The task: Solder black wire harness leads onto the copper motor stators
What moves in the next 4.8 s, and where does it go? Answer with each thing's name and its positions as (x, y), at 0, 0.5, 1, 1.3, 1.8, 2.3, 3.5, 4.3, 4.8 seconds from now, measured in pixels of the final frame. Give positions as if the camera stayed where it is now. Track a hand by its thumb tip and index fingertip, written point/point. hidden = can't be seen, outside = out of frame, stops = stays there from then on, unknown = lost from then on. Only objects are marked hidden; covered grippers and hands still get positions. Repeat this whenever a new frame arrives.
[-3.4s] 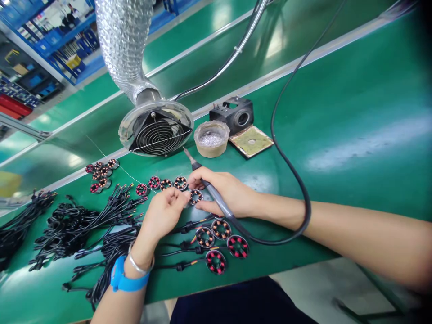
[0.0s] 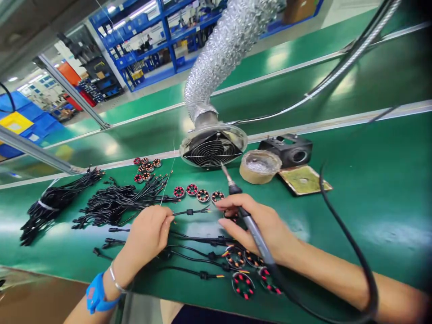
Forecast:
soldering iron: (248, 221) (252, 227) (250, 224) (252, 220) (249, 227) (250, 221) (301, 213) (297, 220) (296, 219)
copper-wound motor stator: (231, 214) (223, 219) (231, 214) stops
black wire harness: (186, 212) (215, 215) (217, 210) (218, 213) (215, 214) (219, 213) stops
thin silver solder wire: (169, 176) (190, 174) (183, 168) (184, 167) (183, 167) stops
left hand: (170, 218)/(171, 220) (205, 214)/(218, 210) (218, 205)/(220, 217) (216, 208)/(216, 217) (213, 206)/(209, 220) (220, 217)/(216, 224) (215, 208)/(213, 215) stops
right hand: (224, 219)/(221, 206) (227, 217)/(225, 213) (225, 218)/(224, 209) (228, 214)/(227, 207) (224, 218)/(225, 211) (230, 211)/(223, 207) (259, 208)/(249, 205) (256, 215)/(243, 210) (260, 213)/(245, 208)

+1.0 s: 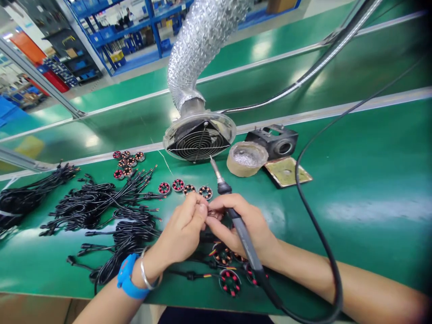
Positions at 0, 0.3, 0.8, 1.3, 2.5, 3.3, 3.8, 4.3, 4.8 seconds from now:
soldering iron: (238, 223) (241, 219) (238, 227) (238, 221) (291, 210) (287, 218) (287, 218) (237, 219) (240, 224)
left hand: (205, 203)/(207, 216) (203, 207)/(203, 216) (199, 205)/(196, 219) (207, 215)/(203, 223) (202, 205)/(200, 213) stops
right hand: (212, 218)/(212, 209) (215, 213)/(215, 207) (212, 217)/(213, 211) (218, 210)/(211, 207) (247, 205)/(238, 203) (245, 212)/(231, 208) (248, 211)/(234, 207) (217, 206)/(201, 200) (218, 206)/(203, 203)

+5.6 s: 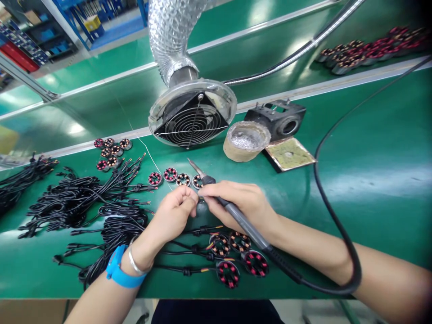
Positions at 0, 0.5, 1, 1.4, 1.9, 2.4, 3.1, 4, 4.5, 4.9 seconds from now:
soldering iron: (233, 211) (233, 208) (235, 205) (302, 219) (302, 225) (304, 225) (253, 214) (235, 214) (236, 212) (238, 207)
right hand: (211, 197)/(200, 196) (210, 200)/(198, 194) (215, 194)/(203, 190) (250, 207)/(233, 201) (251, 211)/(235, 208) (254, 211)/(237, 209) (220, 196)/(209, 192) (210, 199)/(198, 196) (214, 206)/(203, 198) (217, 197)/(207, 192)

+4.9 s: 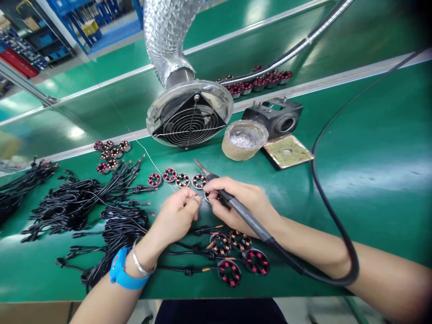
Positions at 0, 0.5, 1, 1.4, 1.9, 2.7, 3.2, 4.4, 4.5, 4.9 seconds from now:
soldering iron: (238, 206) (309, 210) (307, 212) (305, 220) (327, 204) (231, 204) (232, 204) (229, 205) (228, 206) (232, 204)
black wire harness: (200, 198) (200, 199) (201, 200) (201, 201) (202, 200) (203, 200) (204, 199) (193, 203) (193, 204) (196, 211)
left hand: (200, 196)/(195, 210) (201, 199)/(197, 214) (202, 200)/(198, 214) (202, 200)/(199, 216) (202, 199)/(199, 216) (199, 196)/(197, 211) (199, 197)/(201, 209) (198, 201)/(200, 208) (200, 205)/(202, 208) (190, 224)/(205, 208)
right hand: (216, 196)/(206, 192) (253, 202)/(235, 192) (255, 207)/(238, 208) (256, 214)/(237, 213) (276, 187)/(259, 180) (214, 197)/(207, 197) (213, 197)/(206, 192) (213, 199)/(201, 195) (213, 200)/(201, 196) (218, 197)/(205, 194)

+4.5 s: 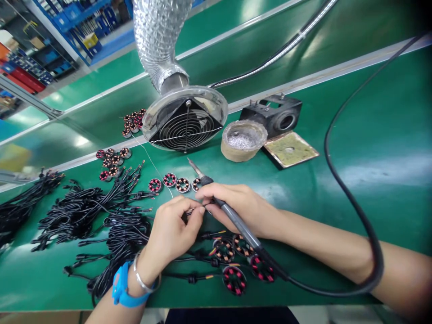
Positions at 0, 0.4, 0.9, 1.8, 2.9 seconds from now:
soldering iron: (228, 211) (232, 209) (243, 213) (239, 197) (244, 194)
copper-wound motor stator: (211, 202) (214, 205) (221, 219) (225, 231) (225, 231)
copper-wound motor stator: (198, 184) (198, 184) (198, 184) (213, 201) (223, 192)
black wire harness: (192, 210) (196, 218) (203, 232) (195, 232) (195, 232)
thin silver solder wire: (149, 159) (144, 161) (142, 168) (148, 154) (161, 151)
left hand: (201, 210)/(203, 213) (191, 230)/(206, 213) (196, 224)/(216, 229) (204, 205)/(202, 193) (210, 193)/(199, 200)
right hand: (213, 204)/(200, 201) (218, 202)/(204, 199) (223, 210)/(212, 207) (219, 206)/(213, 186) (233, 199)/(223, 183)

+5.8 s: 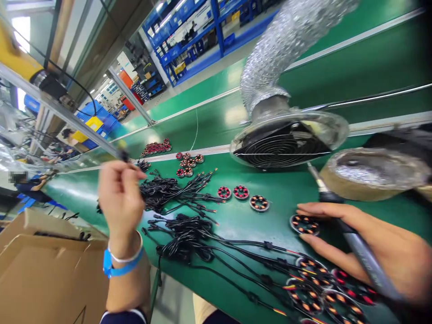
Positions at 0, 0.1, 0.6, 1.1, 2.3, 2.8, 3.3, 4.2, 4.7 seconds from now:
soldering iron: (354, 241) (369, 248) (374, 247) (387, 229) (355, 240) (342, 242) (347, 238) outside outside
copper-wound motor stator: (304, 224) (305, 223) (325, 222) hidden (303, 217) (306, 217) (309, 218) (312, 216) (312, 216)
black wire harness: (126, 159) (213, 188) (275, 219) (291, 210) (287, 219) (287, 218) (284, 213) stops
thin silver solder wire: (195, 135) (220, 151) (227, 161) (228, 164) (236, 162) (237, 160) (240, 160) (245, 163) (246, 163)
left hand: (134, 174)/(137, 178) (195, 193)/(197, 196) (253, 206)/(262, 206) (292, 202)/(276, 220) (289, 220)/(282, 228) (290, 215)/(278, 221) (282, 210)/(278, 216) (278, 212)/(278, 219) (280, 212)/(278, 220)
right hand: (306, 230)/(305, 212) (312, 230)/(312, 212) (316, 223)/(316, 214) (313, 217)/(321, 196) (312, 220)/(296, 212) (308, 220)/(285, 208) (315, 227)/(301, 212) (372, 233)/(347, 223) (371, 237)/(338, 223)

